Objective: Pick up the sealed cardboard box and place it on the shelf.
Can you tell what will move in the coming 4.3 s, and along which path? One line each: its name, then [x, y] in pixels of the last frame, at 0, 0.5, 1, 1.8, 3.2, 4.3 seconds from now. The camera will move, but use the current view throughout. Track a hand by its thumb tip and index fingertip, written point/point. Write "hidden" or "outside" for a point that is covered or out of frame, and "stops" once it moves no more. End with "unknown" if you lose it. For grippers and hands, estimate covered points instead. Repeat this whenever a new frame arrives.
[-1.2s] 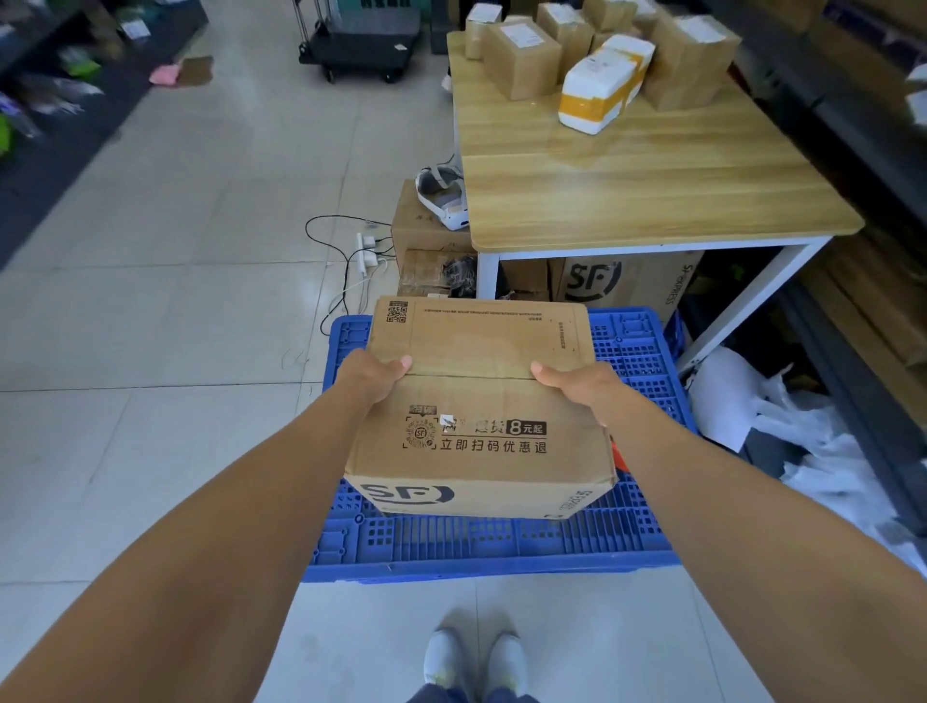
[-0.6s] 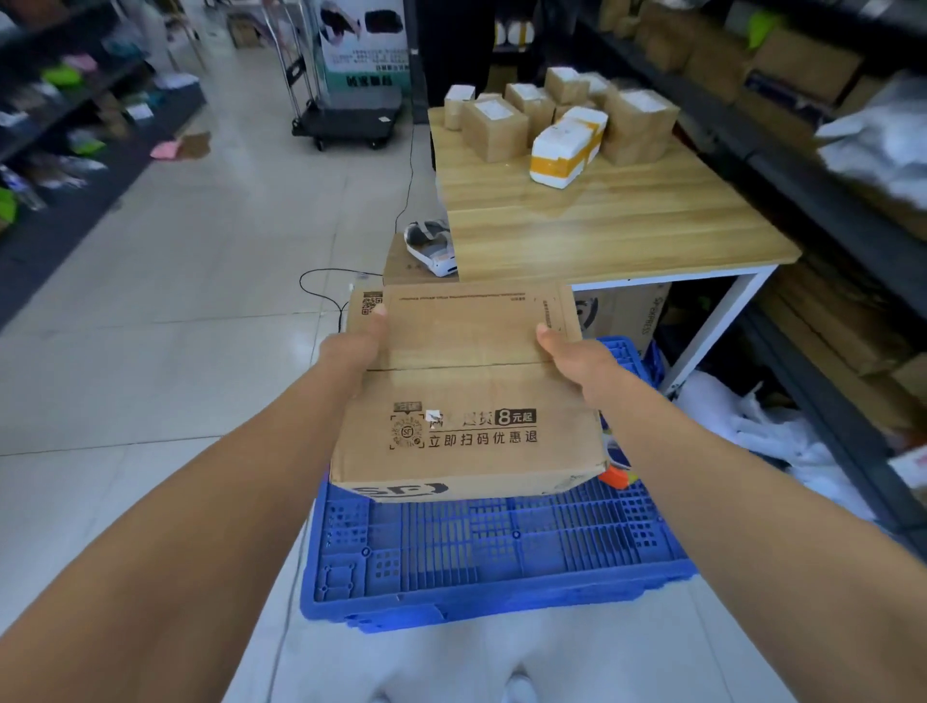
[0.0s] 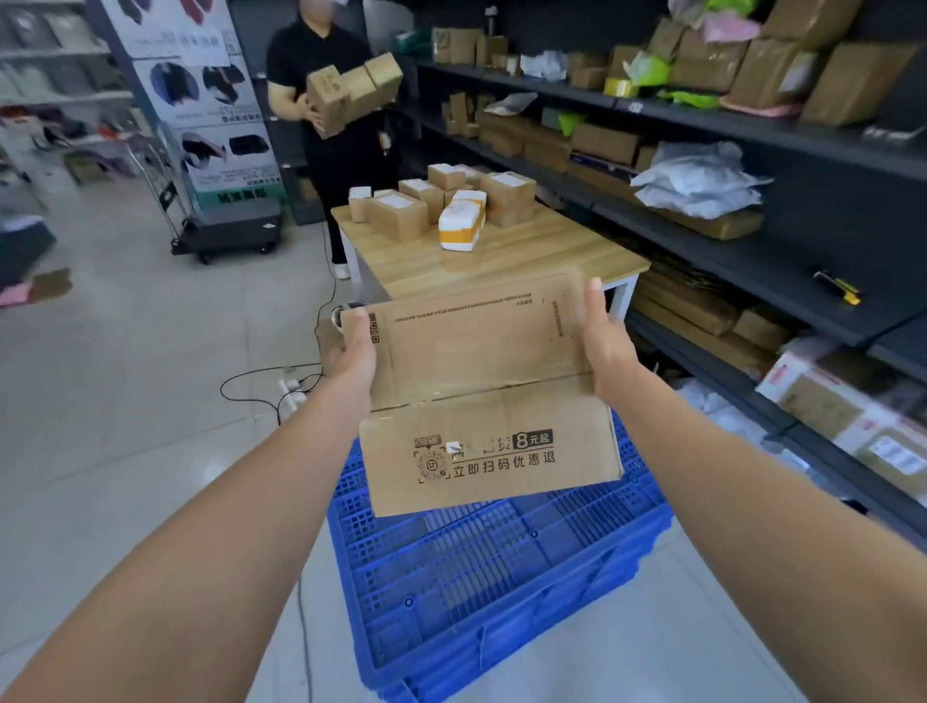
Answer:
brown SF Express cardboard box: [485, 393] [595, 406] [850, 309] outside outside outside
left hand: [356, 299]/[354, 349] [473, 313]/[479, 337] [625, 344]/[643, 316] outside outside outside
right hand: [592, 273]/[597, 315] [749, 321]/[720, 340] outside unknown

